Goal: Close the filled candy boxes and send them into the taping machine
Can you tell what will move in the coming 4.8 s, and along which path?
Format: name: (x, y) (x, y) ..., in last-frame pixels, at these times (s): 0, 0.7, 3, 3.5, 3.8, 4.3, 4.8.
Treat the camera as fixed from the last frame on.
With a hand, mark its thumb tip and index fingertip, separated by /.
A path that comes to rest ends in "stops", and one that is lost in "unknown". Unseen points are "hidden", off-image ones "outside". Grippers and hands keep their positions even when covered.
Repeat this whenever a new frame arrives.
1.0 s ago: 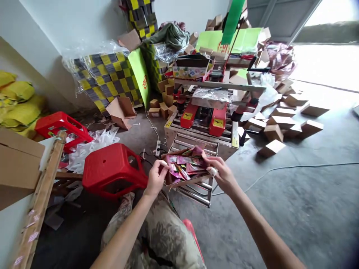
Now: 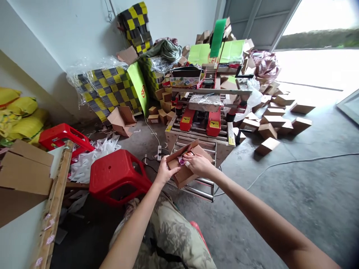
cardboard candy box: hidden hidden hidden hidden (182, 169) (192, 159) (192, 156)
left hand: (180, 166)/(171, 155) (181, 171)/(183, 168) unknown
right hand: (187, 164)/(182, 162) (186, 172)/(186, 158) unknown

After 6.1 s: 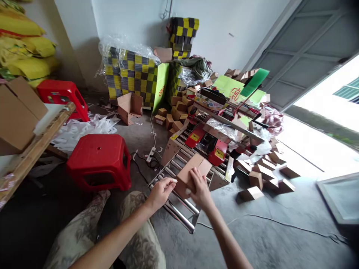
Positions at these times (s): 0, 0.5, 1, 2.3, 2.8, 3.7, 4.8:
cardboard candy box: hidden hidden hidden (177, 187) (192, 182) (188, 182) (188, 182)
left hand: (174, 184)/(178, 184) outside unknown

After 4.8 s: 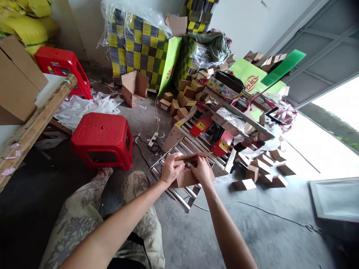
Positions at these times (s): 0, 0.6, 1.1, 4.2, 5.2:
cardboard candy box: (191, 170) (188, 179) (197, 164) hidden hidden
cardboard candy box: hidden hidden hidden (192, 184) (190, 173)
left hand: (183, 164)/(181, 156) (183, 185)/(184, 179) (175, 176)/(178, 177) (174, 168)/(172, 166) (188, 185)/(189, 177)
right hand: (191, 164)/(192, 162) (192, 174)/(199, 163) (195, 174)/(197, 157) (215, 180)/(214, 173) unknown

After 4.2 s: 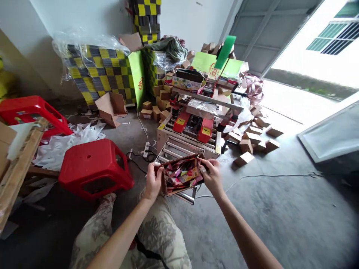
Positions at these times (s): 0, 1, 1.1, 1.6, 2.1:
cardboard candy box: (182, 175) (177, 168) (178, 169) (177, 165) (186, 169)
left hand: (162, 167)/(161, 166) (180, 177)/(179, 170) (179, 183)/(180, 172) (175, 169)/(174, 160) (177, 180)/(174, 173)

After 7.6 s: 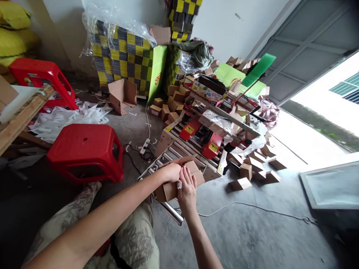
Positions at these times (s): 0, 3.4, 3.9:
left hand: (181, 176)/(182, 175) (195, 196)/(199, 184) (165, 183)/(160, 170)
right hand: (179, 183)/(179, 171) (198, 179)/(196, 177) (194, 184)/(198, 184)

